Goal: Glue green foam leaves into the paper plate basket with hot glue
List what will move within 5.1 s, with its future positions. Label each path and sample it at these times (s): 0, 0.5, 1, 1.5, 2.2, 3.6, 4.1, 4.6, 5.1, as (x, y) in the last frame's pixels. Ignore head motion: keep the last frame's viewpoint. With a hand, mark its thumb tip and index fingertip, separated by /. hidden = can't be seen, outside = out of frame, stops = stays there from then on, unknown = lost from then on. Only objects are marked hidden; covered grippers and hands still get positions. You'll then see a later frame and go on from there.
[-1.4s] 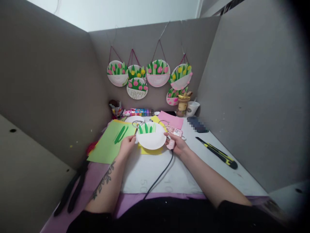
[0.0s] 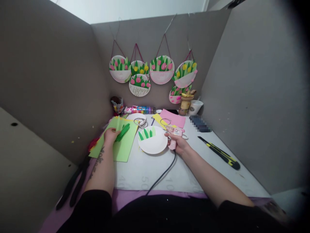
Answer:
pink hot glue gun: (175, 133) (175, 134) (174, 133) (174, 133) (168, 137) (164, 145) stops
green foam leaf: (121, 133) (125, 130) (124, 127) (118, 121) (140, 128) (145, 137) stops
green foam leaf: (124, 131) (127, 129) (131, 139) (131, 139) hidden hidden hidden hidden hidden
left hand: (120, 131)/(116, 130) (125, 133)/(123, 132) (120, 130)/(121, 131) (116, 124)/(117, 125) (143, 129)/(140, 130) (147, 137)/(145, 138) (145, 135)/(143, 137) (144, 134)/(142, 136) (145, 135)/(142, 136)
right hand: (167, 135)/(167, 133) (167, 135)/(167, 133) (167, 135)/(167, 132) (167, 135)/(167, 134) (163, 143)/(162, 142) (159, 154)/(153, 142) (159, 154)/(153, 144) stops

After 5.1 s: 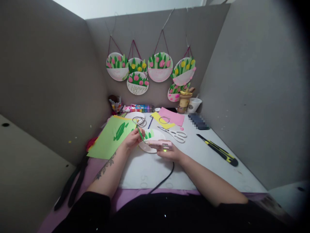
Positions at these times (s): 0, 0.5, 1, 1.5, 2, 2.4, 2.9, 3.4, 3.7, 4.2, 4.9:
white paper plate basket with leaves: (151, 140) (151, 140) (153, 140) (151, 137) (150, 130) (151, 132) (149, 130) (148, 132) stops
pink hot glue gun: (162, 144) (165, 144) (174, 131) (172, 132) (173, 132) (175, 133) (175, 134) (176, 135) (176, 137) (171, 134) (167, 134)
green foam leaf: (141, 135) (142, 132) (144, 137) (139, 130) (135, 130) (138, 132) (142, 137) (142, 141) (141, 141) (143, 129) (145, 128)
left hand: (143, 133)/(140, 134) (143, 133)/(142, 135) (146, 139)/(144, 141) (142, 131)/(139, 133) (140, 132)/(140, 132) (142, 134)/(143, 135) (143, 137)/(144, 137) (144, 139)/(145, 139) (144, 139)/(147, 137) (145, 132)/(143, 139) (146, 131)/(145, 134)
right hand: (157, 154)/(149, 143) (162, 152)/(155, 144) (167, 131)/(170, 130) (165, 132)/(165, 129) (169, 136)/(166, 128) (170, 137)/(167, 128) (171, 139)/(165, 128) (173, 143)/(167, 130) (172, 145)/(166, 132) (167, 138)/(164, 132) (165, 139)/(162, 132)

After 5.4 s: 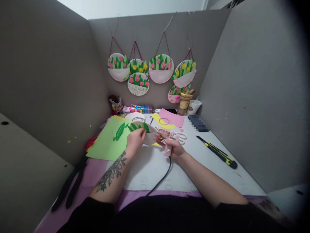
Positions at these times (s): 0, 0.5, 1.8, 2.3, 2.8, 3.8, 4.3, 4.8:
white paper plate basket with leaves: (146, 133) (145, 133) (146, 136) (151, 127) (141, 122) (149, 124) (158, 130) (157, 128)
pink hot glue gun: (167, 136) (165, 136) (169, 137) (177, 133) (174, 137) (167, 146) stops
green foam leaf: (146, 128) (146, 128) (151, 127) (158, 120) (147, 114) (155, 117) (167, 123) (166, 121)
left hand: (145, 132)/(146, 134) (145, 131)/(145, 133) (142, 128)/(138, 126) (151, 133)/(147, 125) (142, 129)/(136, 122) (149, 132)/(144, 124) (158, 140)/(155, 131) (157, 139)/(154, 130)
right hand: (165, 141)/(161, 133) (164, 142)/(160, 135) (167, 135)/(165, 131) (173, 130)/(170, 128) unknown

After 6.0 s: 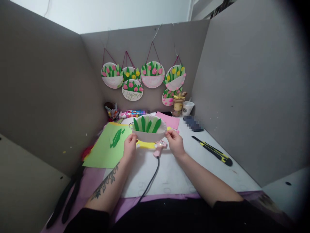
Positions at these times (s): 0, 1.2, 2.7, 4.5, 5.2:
white paper plate basket with leaves: (149, 128) (153, 130) (136, 123) hidden (143, 125)
pink hot glue gun: (160, 146) (160, 146) (163, 128) (168, 130) (169, 131)
green foam leaf: (157, 126) (160, 121) (137, 113) hidden (144, 115)
left hand: (136, 134)/(139, 136) (141, 137)/(141, 139) (132, 133)/(128, 135) unknown
right hand: (166, 132)/(166, 134) (170, 129)/(169, 132) (163, 137)/(170, 134) (165, 136)/(164, 142) (167, 138)/(164, 140)

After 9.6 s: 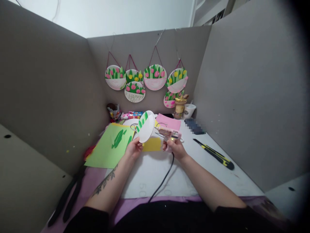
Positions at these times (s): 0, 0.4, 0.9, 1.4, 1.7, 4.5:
white paper plate basket with leaves: (145, 127) (146, 127) (145, 126) (144, 125) (142, 125) (152, 146)
green foam leaf: (146, 116) (147, 116) (145, 115) (144, 115) (141, 114) (155, 136)

